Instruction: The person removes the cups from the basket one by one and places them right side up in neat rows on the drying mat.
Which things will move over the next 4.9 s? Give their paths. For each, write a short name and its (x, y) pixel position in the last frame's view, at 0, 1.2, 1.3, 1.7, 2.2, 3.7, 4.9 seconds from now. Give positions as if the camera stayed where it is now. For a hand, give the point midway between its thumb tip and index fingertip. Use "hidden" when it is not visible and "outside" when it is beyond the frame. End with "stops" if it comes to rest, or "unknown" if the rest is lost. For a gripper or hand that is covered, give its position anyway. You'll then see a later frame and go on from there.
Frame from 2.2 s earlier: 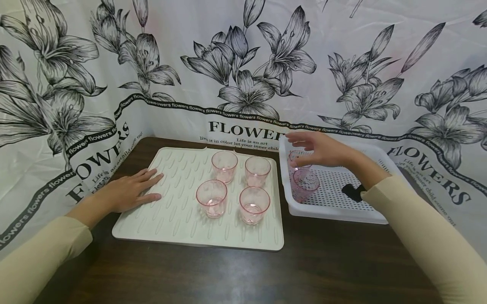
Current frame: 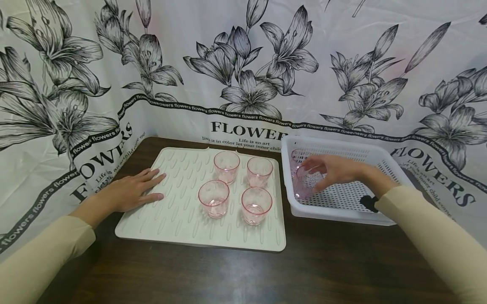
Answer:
pink transparent cup: (306, 181) (292, 152) (288, 151) (260, 149) (225, 153) (177, 200) (181, 199)
right hand: (303, 179) (286, 144) (282, 143) (254, 142) (216, 146) (167, 196) (230, 140)

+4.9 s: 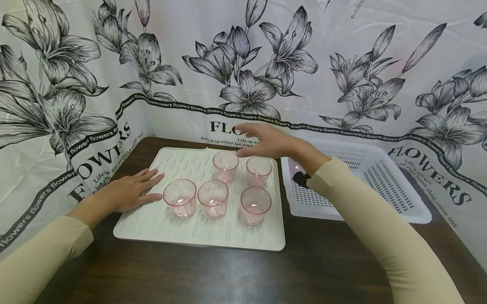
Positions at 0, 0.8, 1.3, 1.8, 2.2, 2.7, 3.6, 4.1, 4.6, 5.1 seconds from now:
pink transparent cup: (298, 166) (298, 166) (298, 166) (300, 165) (302, 162) (309, 148) (278, 136) (249, 135) (220, 139) (201, 148)
right hand: (230, 140) (284, 149) (294, 154) (295, 159) (300, 155) (305, 140) (273, 127) (242, 126) (212, 130) (191, 140)

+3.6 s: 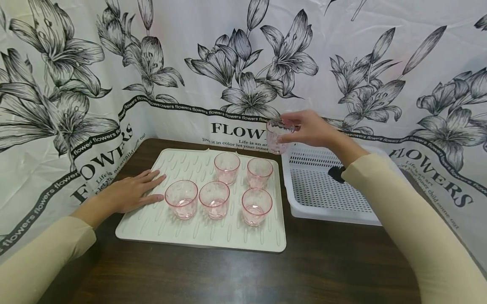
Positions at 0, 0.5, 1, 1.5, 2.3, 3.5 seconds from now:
pink transparent cup: (279, 136) (251, 135) (222, 140) (203, 149) (194, 162) (194, 167)
right hand: (275, 128) (244, 127) (215, 131) (194, 141) (185, 153) unknown

